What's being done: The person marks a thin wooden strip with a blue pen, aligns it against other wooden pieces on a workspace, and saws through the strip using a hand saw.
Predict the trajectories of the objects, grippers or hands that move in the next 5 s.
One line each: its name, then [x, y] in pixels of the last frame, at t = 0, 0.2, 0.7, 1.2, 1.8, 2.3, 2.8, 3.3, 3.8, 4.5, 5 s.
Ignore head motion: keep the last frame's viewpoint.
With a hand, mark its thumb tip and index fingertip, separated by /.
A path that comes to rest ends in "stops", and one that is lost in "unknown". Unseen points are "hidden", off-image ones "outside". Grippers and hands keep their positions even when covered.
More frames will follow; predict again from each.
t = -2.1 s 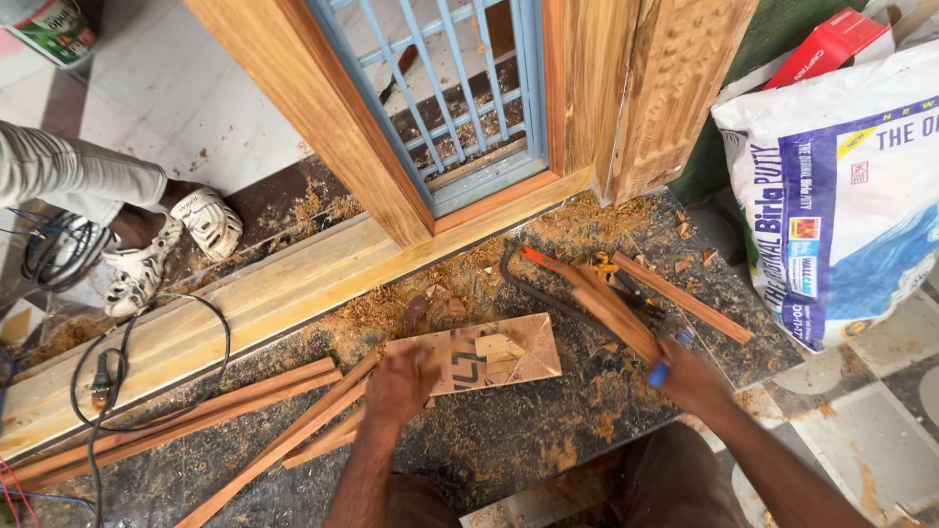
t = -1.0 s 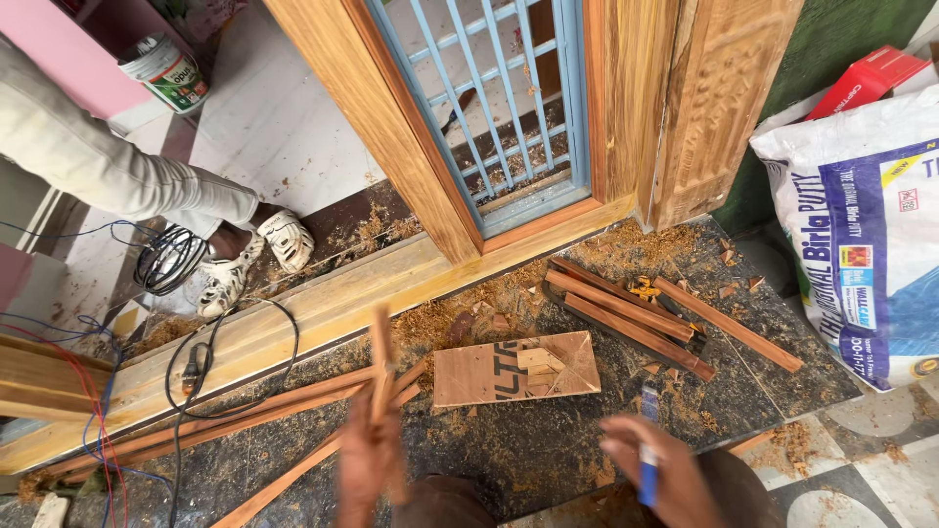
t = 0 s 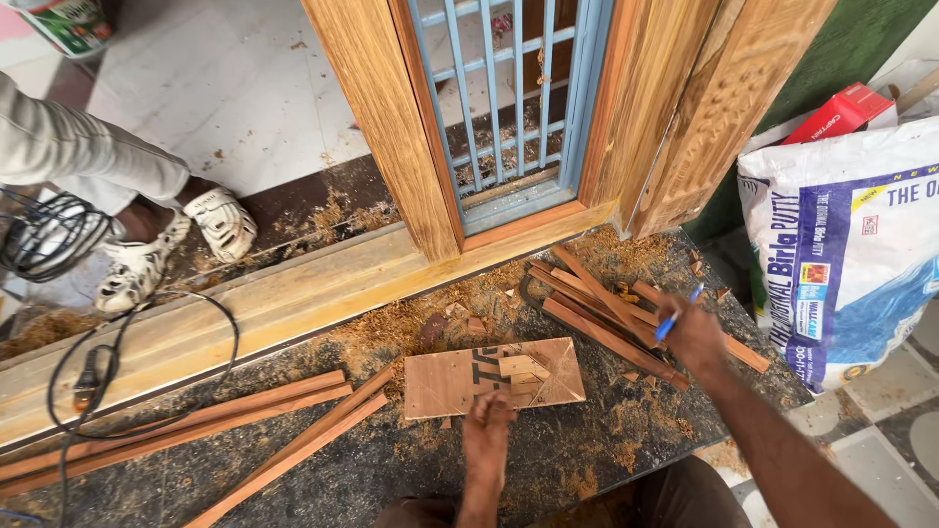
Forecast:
blue and white pen: [678, 314] [658, 355] [671, 327] [670, 332] [652, 458] [607, 456] [590, 408] [568, 459] stops
plywood board with black lettering: [493, 378] [493, 378] [488, 380] [491, 387] [495, 388] [495, 388] [495, 388] [498, 380] [499, 371] [502, 373] [510, 388]
short thin wooden strip: [609, 298] [618, 300] [607, 307] [613, 303] [584, 413] [465, 431] [458, 435] [452, 424] [465, 416] [528, 439] [528, 439]
short thin wooden strip: [605, 298] [597, 291] [610, 292] [640, 293] stops
left hand: [506, 404]/[512, 398] [478, 394]/[479, 385] [474, 404]/[475, 409] [478, 406]/[485, 410] [558, 413]/[560, 399] [478, 419]/[483, 403] [481, 424]/[477, 414] [469, 417]/[455, 385] [479, 422]/[453, 367] [507, 415]/[461, 394] [609, 418]/[595, 419]
right hand: [657, 311]/[661, 312] [630, 357]/[642, 345] [654, 330]/[658, 317] [655, 334]/[655, 321] [621, 451]/[610, 443] [584, 458]/[588, 429] [587, 401]/[586, 377] [578, 437]/[596, 436] [537, 401]/[569, 360] [639, 479]/[638, 466] [695, 508]/[692, 491]

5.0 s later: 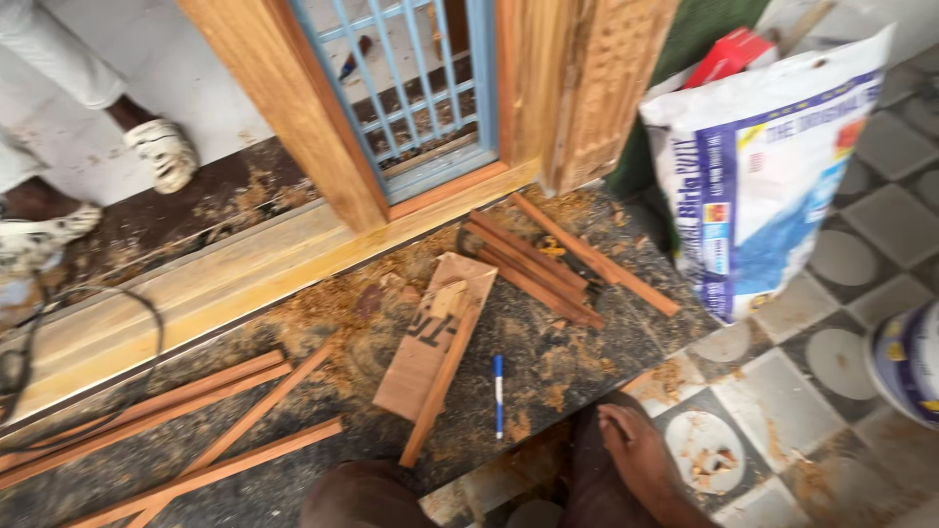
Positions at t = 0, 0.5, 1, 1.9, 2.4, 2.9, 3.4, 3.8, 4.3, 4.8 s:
short thin wooden strip: [439, 384] [439, 384] [439, 384] [440, 385] [454, 368] [456, 524] outside outside stops
short thin wooden strip: [534, 287] [534, 287] [534, 287] [534, 287] [534, 287] [517, 299] [524, 475] [502, 448] [492, 435] outside
left hand: [488, 336]/[479, 340] [517, 328]/[510, 326] [515, 325]/[517, 317] [472, 341]/[454, 336] [470, 346]/[456, 328] [458, 471]/[456, 439] outside/[466, 524] outside stops
right hand: [605, 423]/[604, 410] [603, 418]/[602, 403] [608, 420]/[606, 404] [611, 426]/[611, 411] [562, 344]/[567, 328] [532, 321]/[536, 310] [543, 480]/[541, 469] [488, 469]/[497, 476] [515, 469]/[519, 449] outside/[511, 523]

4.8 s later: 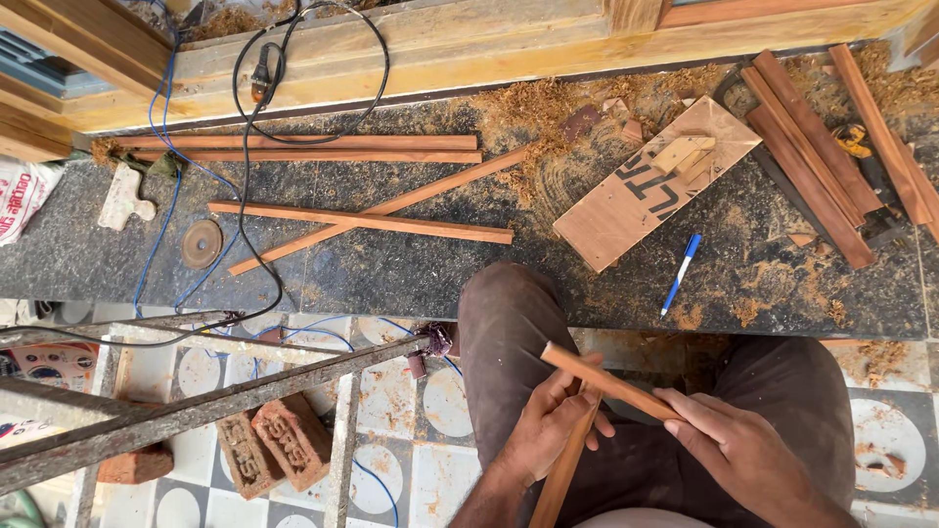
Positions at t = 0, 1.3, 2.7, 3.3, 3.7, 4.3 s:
short thin wooden strip: [565, 458] [576, 375] [517, 380] stops
short thin wooden strip: [646, 400] [670, 364] [767, 414] [768, 415] [776, 414] [776, 416]
left hand: [592, 386]/[604, 364] [568, 285]/[584, 257] [632, 394]/[653, 383] [631, 395]/[649, 383] stops
right hand: [671, 428]/[662, 390] [681, 381]/[668, 370] [795, 432]/[786, 399] [790, 431]/[781, 399] [787, 427]/[781, 398] [778, 424]/[772, 402]

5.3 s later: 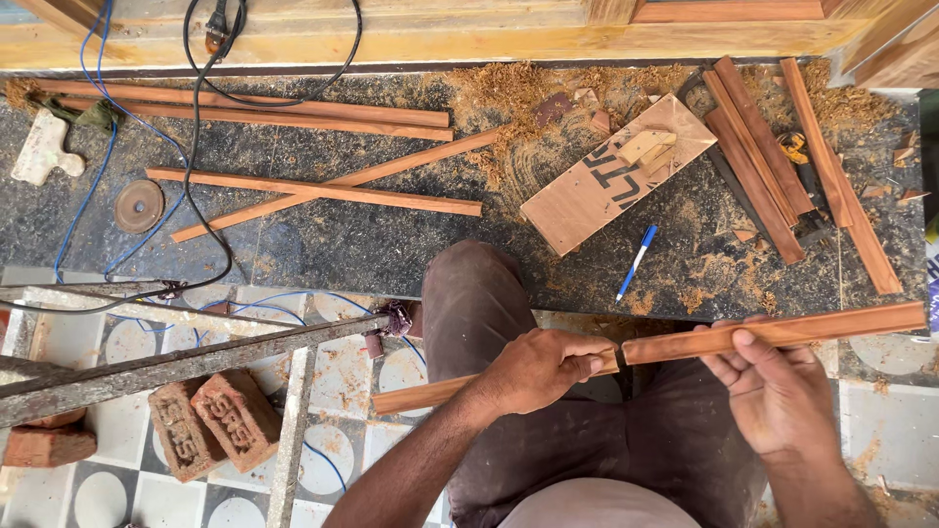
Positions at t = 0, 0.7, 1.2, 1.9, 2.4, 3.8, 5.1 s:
short thin wooden strip: [496, 383] [490, 378] [489, 374] [498, 383] [518, 381] [537, 423] [555, 449]
short thin wooden strip: [773, 333] [753, 334] [750, 334] [765, 300] [661, 355] [642, 375] [634, 426]
left hand: [598, 367]/[610, 349] [592, 364]/[606, 344] [592, 358]/[603, 343] [578, 341]/[587, 323] [566, 325]/[569, 297] [578, 365]/[575, 329] [583, 391]/[600, 386]
right hand: [747, 336]/[747, 328] [728, 338]/[727, 331] [722, 341]/[722, 334] [745, 318]/[736, 304] [670, 363]/[666, 348] [653, 390]/[657, 357] [650, 456]/[648, 410]

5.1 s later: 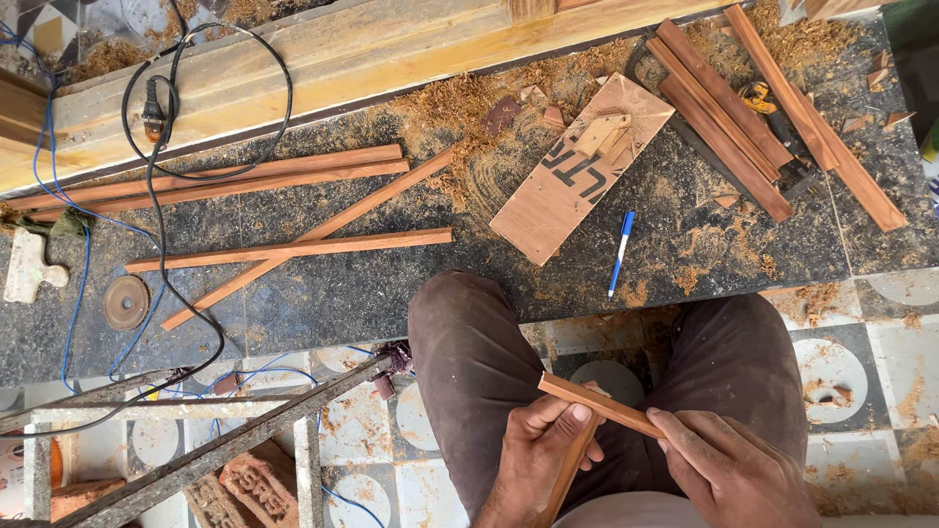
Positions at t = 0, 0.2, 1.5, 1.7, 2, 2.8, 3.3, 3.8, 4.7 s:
blue and white pen: [621, 252] [621, 252] [628, 246] [725, 386] [682, 473] [662, 475] [679, 470] [734, 323] [728, 219]
short thin wooden strip: [566, 469] [566, 469] [565, 465] [568, 469] [568, 483] [564, 482] [566, 480] [565, 465] [576, 213]
short thin wooden strip: [646, 424] [645, 424] [675, 425] [669, 419] [646, 410] [641, 407] [640, 405] [709, 314] [671, 236]
left hand: [583, 404]/[600, 392] [582, 404]/[601, 393] [583, 389]/[602, 391] [589, 384]/[609, 394] [596, 388]/[614, 402] [592, 389]/[610, 397] [593, 386]/[612, 398] [584, 400]/[598, 388] [623, 165]/[620, 161]
right hand: [667, 452]/[656, 405] [672, 453]/[657, 405] [621, 272]/[624, 272] [676, 385]/[677, 373] [650, 453]/[648, 435] [640, 453]/[636, 435] [655, 456]/[648, 436] [701, 316]/[711, 287] [703, 236]/[717, 254]

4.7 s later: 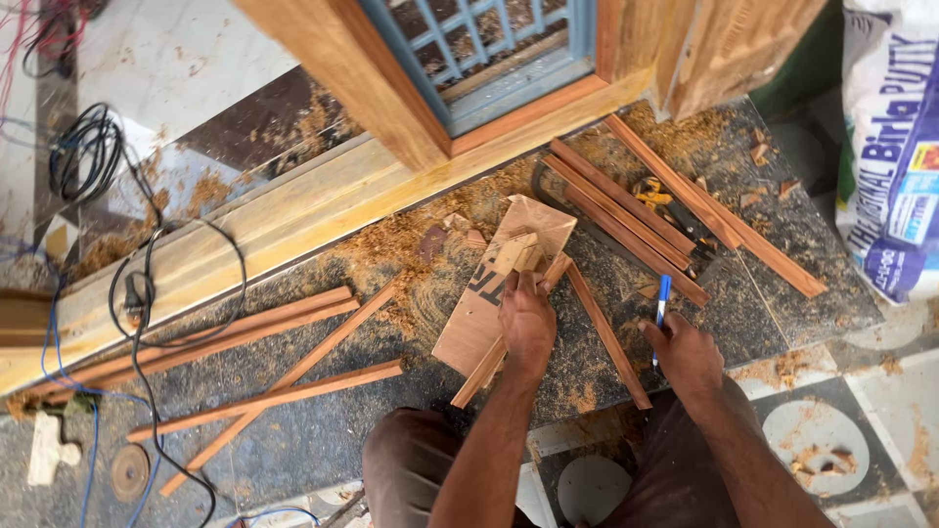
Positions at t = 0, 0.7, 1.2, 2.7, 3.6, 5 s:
blue and white pen: [660, 311] [649, 310] [635, 311] [628, 349] [628, 349] hidden
plywood board with black lettering: [499, 287] [504, 289] [507, 284] [496, 293] [494, 302] [479, 309]
hacksaw with orange tip: [616, 223] [616, 223] [616, 223] [616, 223] [689, 238] [543, 293]
short thin wooden strip: [509, 334] [501, 341] [534, 284] [520, 276] [527, 282] [509, 293]
bunch of short wooden strips: [622, 213] [622, 213] [622, 213] [566, 231] [591, 262] [591, 262]
left hand: [542, 283]/[540, 279] [527, 289]/[509, 270] [543, 285]/[518, 259] [531, 280]/[499, 263] [532, 282]/[500, 261] [524, 294]/[492, 271]
right hand: [643, 328]/[663, 342] [636, 339]/[659, 310] [629, 328]/[641, 310] [594, 293]/[594, 246] [746, 291]/[741, 297] [584, 351]/[581, 319]

